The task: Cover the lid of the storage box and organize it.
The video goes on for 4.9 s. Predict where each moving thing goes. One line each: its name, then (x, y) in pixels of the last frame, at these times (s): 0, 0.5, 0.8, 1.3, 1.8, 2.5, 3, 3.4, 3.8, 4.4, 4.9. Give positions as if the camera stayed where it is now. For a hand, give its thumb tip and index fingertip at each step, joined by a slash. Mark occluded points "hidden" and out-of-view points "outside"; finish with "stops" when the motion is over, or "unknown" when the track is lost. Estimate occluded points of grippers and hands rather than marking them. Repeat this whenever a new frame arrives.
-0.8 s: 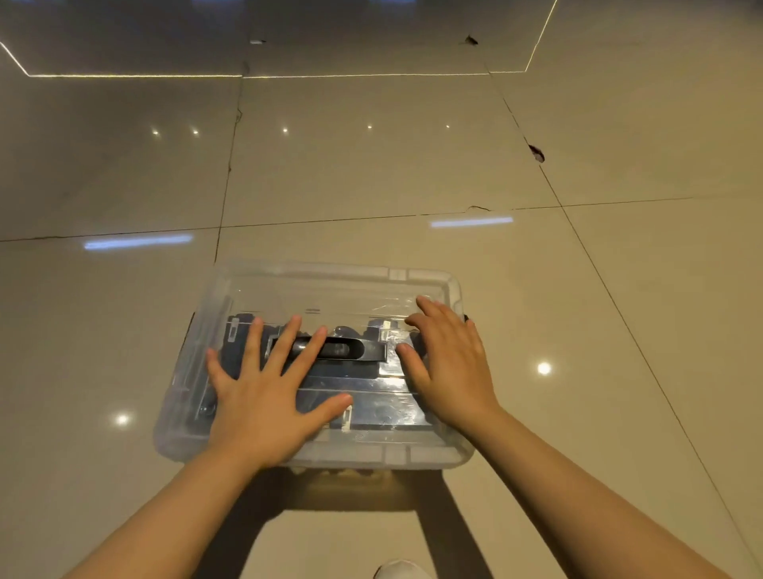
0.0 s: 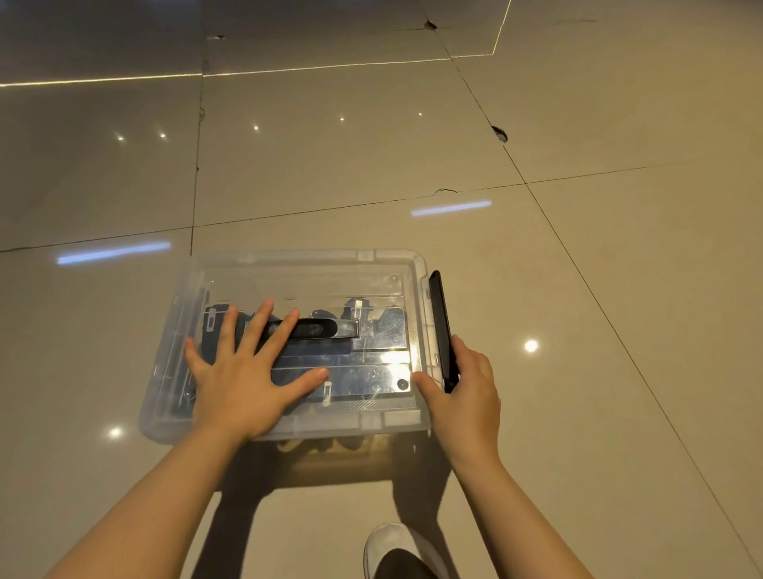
clear plastic storage box with lid: (298, 344) (290, 343) (295, 343) (290, 339) (290, 340) (299, 338) (296, 328) (337, 348) (517, 467) outside outside
left hand: (321, 370)/(292, 305) (319, 367)/(289, 302) (285, 352)/(267, 299) (170, 348)/(113, 329) (176, 363)/(132, 337) (231, 345)/(203, 308) (226, 326)/(207, 289) (274, 348)/(248, 292) (461, 429)/(442, 349) outside outside
right hand: (415, 369)/(453, 331) (420, 365)/(440, 331) (313, 313)/(326, 276) (280, 334)/(325, 277) (281, 335)/(327, 280) (279, 334)/(326, 282) (277, 331)/(301, 304) (335, 355)/(344, 317) (520, 453)/(542, 436) outside unknown

